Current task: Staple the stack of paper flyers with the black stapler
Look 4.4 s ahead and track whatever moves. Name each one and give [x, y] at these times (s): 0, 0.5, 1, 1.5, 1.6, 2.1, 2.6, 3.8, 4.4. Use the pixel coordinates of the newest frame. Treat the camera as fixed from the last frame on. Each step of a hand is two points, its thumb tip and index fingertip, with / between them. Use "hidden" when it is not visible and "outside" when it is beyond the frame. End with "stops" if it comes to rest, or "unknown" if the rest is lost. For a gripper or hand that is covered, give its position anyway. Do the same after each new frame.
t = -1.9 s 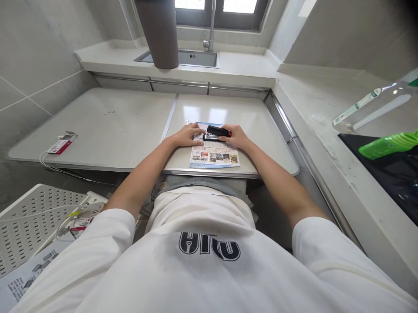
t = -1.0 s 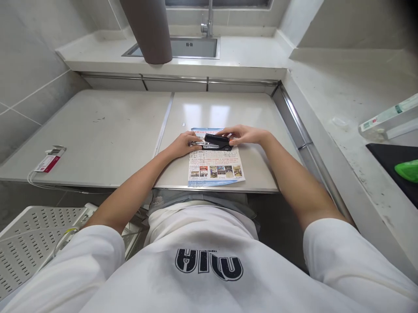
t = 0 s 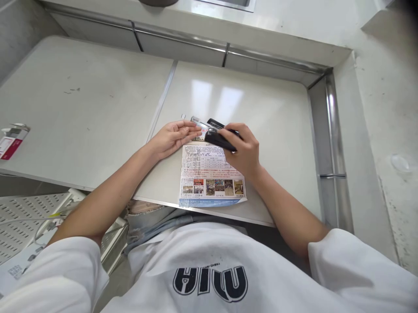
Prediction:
black stapler: [220, 136] [223, 150] [218, 147] [222, 149] [221, 147] [226, 152] [226, 152] [227, 133] [225, 139]
left hand: [193, 128]/[196, 127] [188, 127]/[187, 121] [206, 171]/[204, 150] [205, 164]/[208, 150] [205, 164]/[205, 149] [185, 131]/[187, 132] [181, 123]/[185, 125] [188, 107]/[186, 111] [203, 123]/[214, 113]
right hand: [221, 142]/[217, 135] [218, 155]/[223, 150] [212, 164]/[196, 165] [206, 167]/[196, 172] [210, 164]/[202, 167] [260, 125]/[255, 127] [259, 125]/[252, 126] [226, 139]/[224, 127] [225, 144]/[223, 129]

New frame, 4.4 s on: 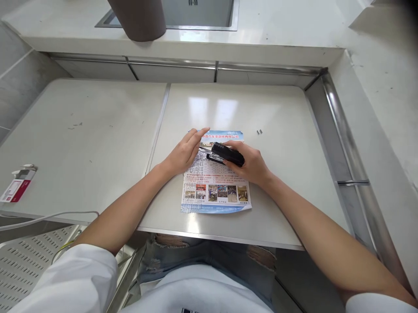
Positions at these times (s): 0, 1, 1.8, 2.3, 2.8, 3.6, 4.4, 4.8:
black stapler: [226, 155] [226, 155] [228, 154] [227, 155] [228, 157] [232, 157] [226, 167] [265, 132]
left hand: [201, 144]/[212, 131] [207, 149]/[212, 148] [207, 152]/[210, 154] [203, 150]/[209, 152] [209, 156]/[209, 155] [210, 156]/[209, 157] [216, 166]/[210, 160] [206, 152]/[206, 137]
right hand: [227, 160]/[223, 146] [226, 160]/[223, 147] [226, 161]/[224, 148] [226, 162]/[224, 149] [227, 163]/[224, 150] [228, 163]/[229, 150] [224, 173]/[223, 162] [259, 136]/[263, 126]

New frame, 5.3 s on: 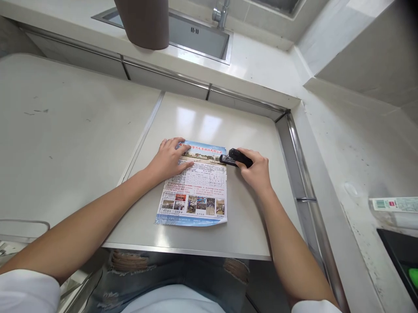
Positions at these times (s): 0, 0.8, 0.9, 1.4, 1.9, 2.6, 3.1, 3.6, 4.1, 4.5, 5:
black stapler: [238, 158] [237, 161] [237, 160] [234, 157] [231, 157] [230, 158] [248, 152] [212, 168] [237, 172] stops
stack of paper flyers: [197, 182] [194, 187] [195, 190] [197, 192] [199, 192] [198, 192] [198, 193] [200, 191] [227, 193] stops
left hand: [191, 162]/[191, 149] [191, 166]/[194, 154] [192, 169]/[195, 156] [193, 172]/[195, 159] [194, 173]/[196, 160] [194, 172]/[196, 160] [195, 166]/[197, 157] [182, 144]/[185, 146] [179, 147]/[181, 147] [178, 148]/[178, 138] [178, 148]/[177, 137]
right hand: [239, 162]/[235, 151] [237, 164]/[230, 153] [236, 162]/[231, 150] [238, 158]/[228, 150] [236, 160]/[224, 152] [233, 165]/[220, 154] [250, 160]/[248, 153] [215, 176]/[218, 173] [249, 162]/[255, 164] [265, 156]/[272, 165] [259, 150]/[265, 162]

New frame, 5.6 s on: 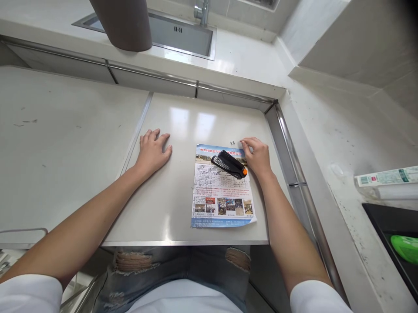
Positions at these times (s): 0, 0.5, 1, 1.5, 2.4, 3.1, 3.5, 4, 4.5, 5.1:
black stapler: [230, 164] [228, 166] [200, 165] [167, 159] [163, 159] [163, 159] [162, 158] [201, 159] stops
stack of paper flyers: [223, 186] [217, 186] [193, 188] [159, 186] [158, 185] [158, 185] [158, 185] [197, 184] stops
left hand: [171, 146]/[170, 136] [171, 147]/[170, 138] [135, 115]/[139, 121] [110, 104]/[116, 118] [109, 102]/[118, 122] [119, 107]/[116, 129] [126, 110]/[119, 134] [184, 160]/[166, 162] [185, 167]/[182, 159] [186, 168]/[182, 161]
right hand: [243, 142]/[239, 144] [225, 151]/[218, 144] [197, 151]/[188, 142] [168, 145]/[155, 136] [248, 141]/[245, 139] [214, 143]/[211, 140] [166, 167]/[162, 158] [202, 166]/[201, 159] [204, 161]/[202, 152] [212, 160]/[200, 154]

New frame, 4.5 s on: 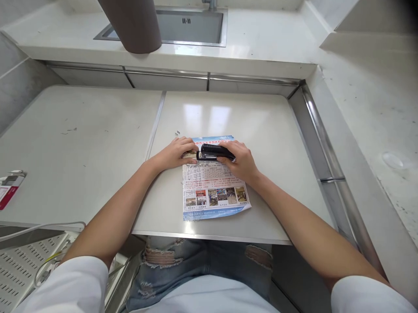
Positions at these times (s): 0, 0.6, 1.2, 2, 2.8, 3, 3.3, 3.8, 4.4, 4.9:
small strip of staples: hidden hidden hidden hidden [181, 131] hidden hidden hidden [251, 129] [252, 131]
left hand: [199, 163]/[196, 155] [200, 164]/[196, 157] [201, 164]/[194, 158] [194, 136]/[194, 140] [183, 131]/[185, 129] [193, 144]/[192, 136] [205, 163]/[209, 144] [200, 146]/[197, 130] [186, 138]/[190, 134] [184, 139]/[181, 137]
right hand: [218, 156]/[215, 147] [226, 154]/[214, 148] [229, 151]/[214, 147] [214, 159]/[208, 153] [217, 162]/[217, 156] [215, 162]/[212, 152] [211, 174]/[200, 159] [225, 151]/[218, 137] [247, 134]/[249, 130] [219, 159]/[214, 147]

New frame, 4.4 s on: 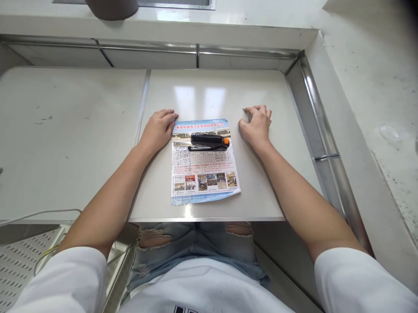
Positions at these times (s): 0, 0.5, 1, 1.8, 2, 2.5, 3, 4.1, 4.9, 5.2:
black stapler: [209, 142] [209, 141] [209, 140] [211, 137] [212, 138] [212, 137] [212, 136] [210, 142] [240, 114] [241, 122]
left hand: [175, 122]/[180, 118] [174, 124]/[170, 122] [184, 123]/[179, 121] [194, 141]/[193, 135] [194, 141]/[193, 136] [194, 140]/[193, 137] [193, 138]/[193, 136] [199, 142]/[192, 135] [186, 133]/[191, 129] [182, 127]/[186, 124]
right hand: [241, 115]/[243, 111] [211, 143]/[205, 130] [210, 145]/[206, 136] [211, 144]/[208, 134] [211, 144]/[208, 135] [211, 143]/[209, 135] [212, 142]/[210, 132] [209, 149]/[207, 138] [236, 118]/[240, 112] [237, 128]/[238, 120]

